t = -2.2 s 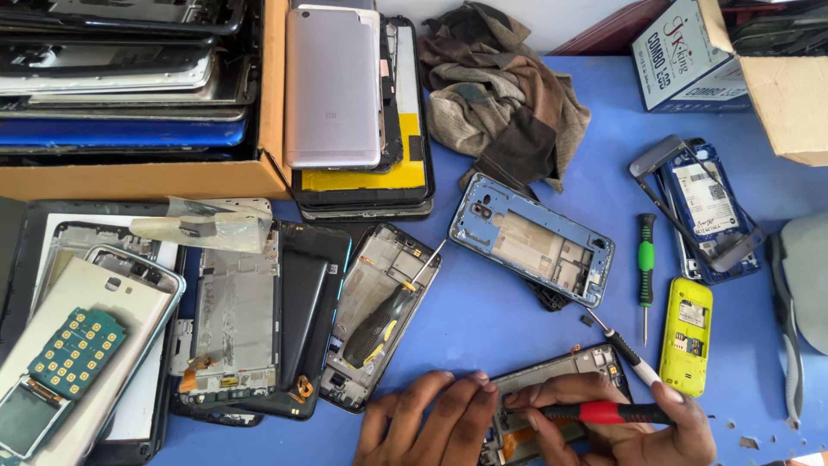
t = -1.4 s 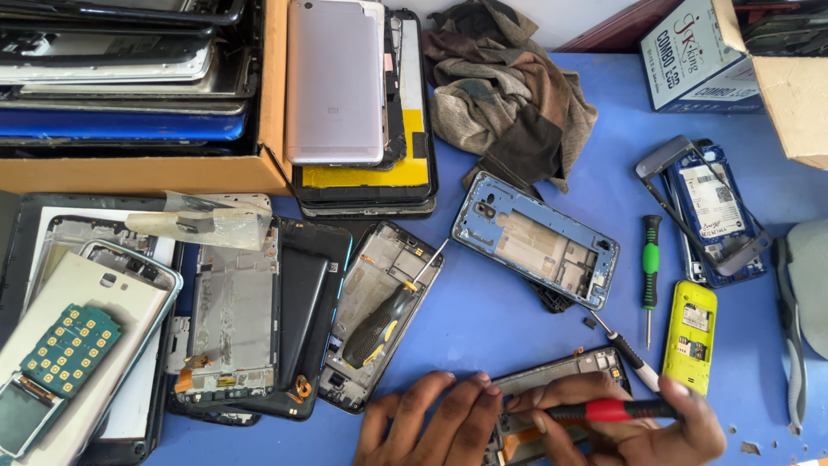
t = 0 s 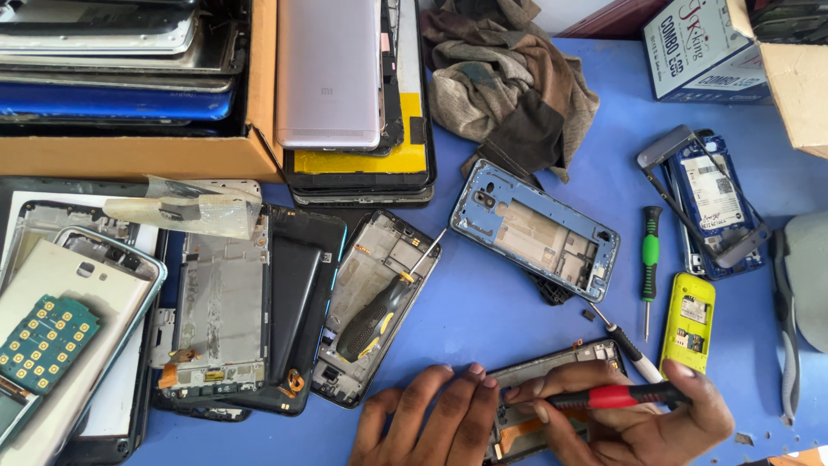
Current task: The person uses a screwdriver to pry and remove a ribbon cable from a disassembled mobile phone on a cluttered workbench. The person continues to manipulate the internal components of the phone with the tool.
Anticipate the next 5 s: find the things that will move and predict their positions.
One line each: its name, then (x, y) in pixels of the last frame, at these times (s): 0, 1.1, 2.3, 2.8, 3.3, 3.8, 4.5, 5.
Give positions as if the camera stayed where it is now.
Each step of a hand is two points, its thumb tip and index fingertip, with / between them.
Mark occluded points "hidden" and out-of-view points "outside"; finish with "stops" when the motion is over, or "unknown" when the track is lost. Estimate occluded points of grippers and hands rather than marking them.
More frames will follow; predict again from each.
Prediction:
right hand: (538, 404)/(573, 373) (648, 384)/(559, 377) (543, 397)/(647, 371) (538, 409)/(600, 366) (542, 422)/(571, 392) (613, 407)/(581, 378) (547, 419)/(606, 374) (573, 403)/(548, 380)

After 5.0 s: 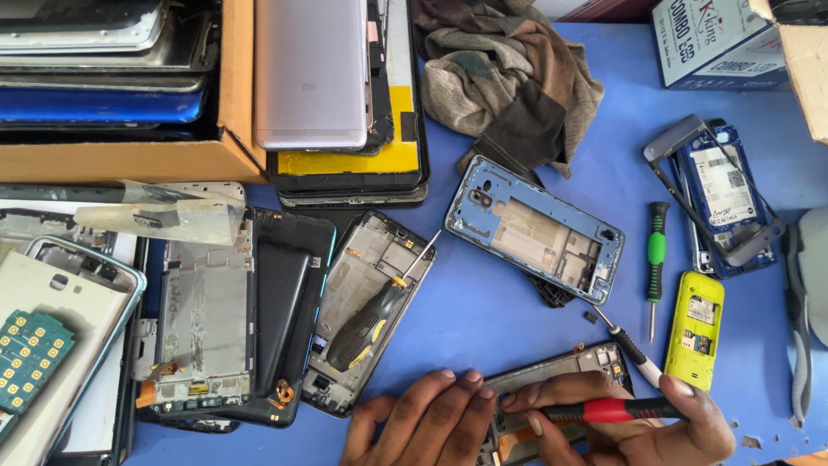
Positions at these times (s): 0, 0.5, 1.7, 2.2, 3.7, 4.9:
red and black screwdriver: (603, 410) (602, 404) (599, 407) (600, 401) (599, 408) (609, 395)
right hand: (570, 406)/(545, 381) (546, 433)/(558, 398) (607, 398)/(609, 351) (526, 405)/(602, 376) (533, 413)/(558, 381) (543, 399)/(661, 363)

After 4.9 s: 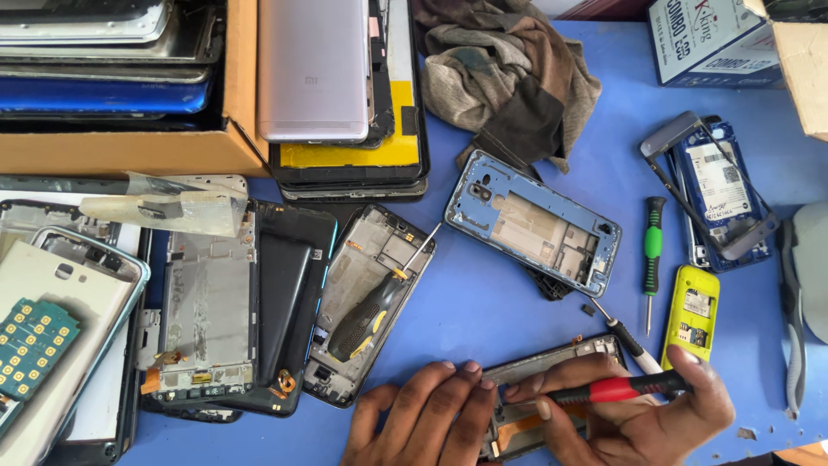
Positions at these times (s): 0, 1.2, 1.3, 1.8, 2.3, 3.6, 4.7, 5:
left hand: (482, 425)/(477, 386) (487, 411)/(482, 388) (487, 417)/(481, 386) (485, 412)/(480, 391) (488, 417)/(482, 386) (507, 449)/(481, 379) (510, 454)/(484, 379) (509, 463)/(483, 381)
right hand: (542, 393)/(660, 358) (533, 394)/(617, 368) (540, 394)/(643, 365) (526, 404)/(598, 365) (531, 389)/(632, 386) (546, 400)/(614, 377) (532, 403)/(609, 376) (532, 396)/(619, 384)

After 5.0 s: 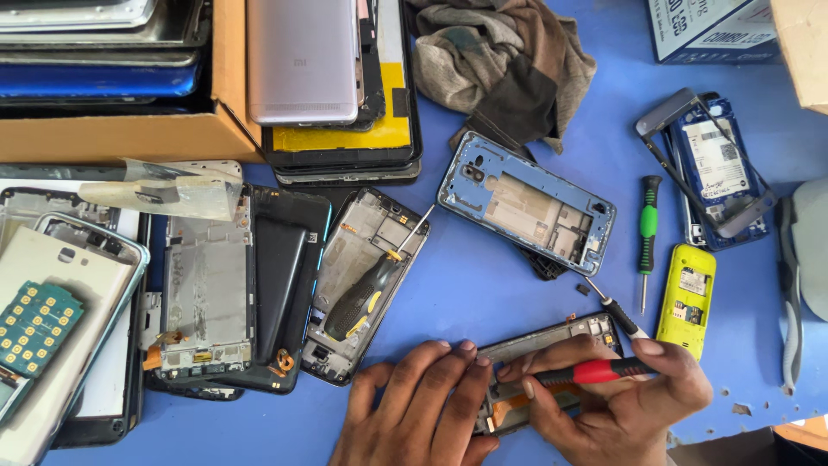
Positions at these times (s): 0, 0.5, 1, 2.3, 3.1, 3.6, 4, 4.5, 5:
left hand: (502, 440)/(476, 361) (505, 456)/(479, 369) (510, 462)/(479, 373) (495, 465)/(476, 378) (500, 459)/(474, 373) (498, 459)/(476, 372) (498, 455)/(474, 371) stops
right hand: (526, 377)/(611, 363) (536, 382)/(638, 359) (535, 383)/(636, 357) (538, 383)/(633, 345) (533, 384)/(629, 346) (529, 387)/(625, 358) (528, 382)/(630, 361) stops

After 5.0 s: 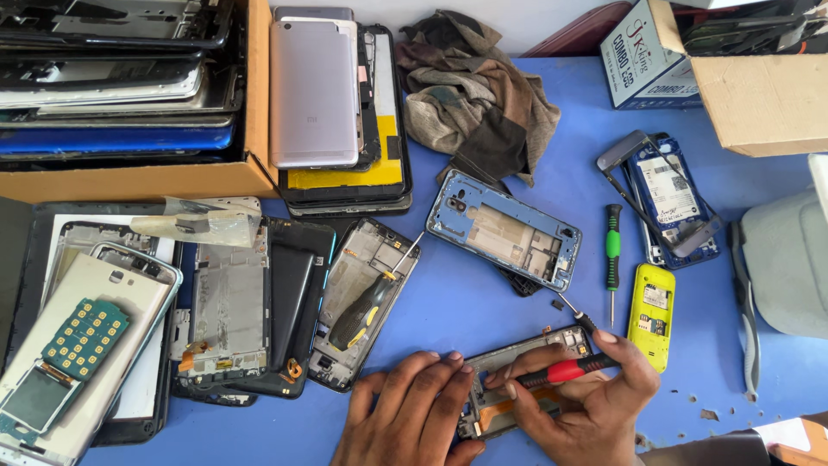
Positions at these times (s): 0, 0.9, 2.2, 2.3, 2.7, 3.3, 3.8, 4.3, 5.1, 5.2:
left hand: (489, 444)/(459, 370) (486, 448)/(459, 372) (480, 453)/(461, 375) (479, 454)/(460, 376) (476, 456)/(460, 378) (477, 460)/(461, 379) (477, 464)/(461, 380) (482, 457)/(462, 378) stops
right hand: (509, 382)/(592, 348) (511, 379)/(593, 348) (510, 387)/(587, 353) (511, 386)/(584, 361) (512, 389)/(582, 348) (512, 390)/(561, 347) (517, 387)/(581, 334) stops

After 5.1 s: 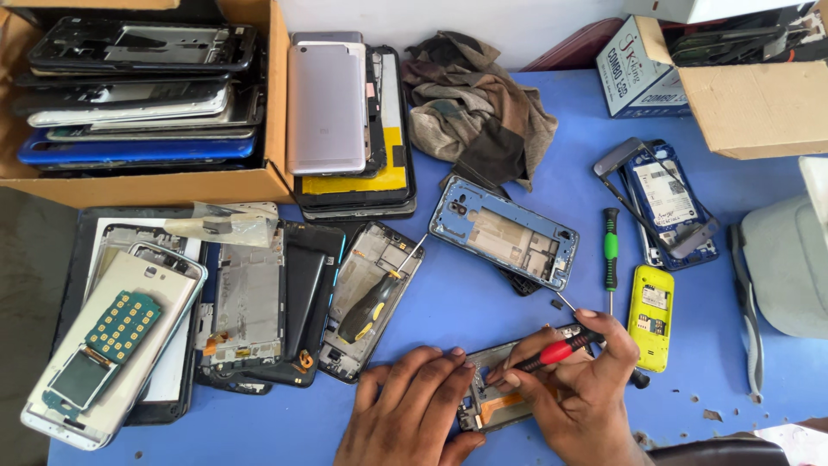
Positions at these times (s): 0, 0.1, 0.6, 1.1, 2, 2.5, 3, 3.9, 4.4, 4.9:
red and black screwdriver: (554, 352) (553, 353) (552, 351) (548, 355) (552, 351) (544, 355) (551, 355) (550, 357) (553, 359) (564, 368)
left hand: (480, 443)/(462, 369) (481, 444)/(462, 370) (479, 444)/(461, 369) (479, 448)/(463, 369) (480, 447)/(464, 370) (478, 444)/(462, 369) (478, 443)/(461, 367) (483, 431)/(459, 362) (478, 429)/(460, 357) (476, 423)/(459, 354)
right hand: (513, 375)/(573, 324) (513, 374)/(575, 323) (514, 376)/(573, 318) (511, 374)/(572, 325) (511, 379)/(553, 322) (506, 374)/(568, 324) (508, 374)/(567, 339) (506, 375)/(567, 342) (506, 364)/(514, 362) (522, 362)/(541, 338)

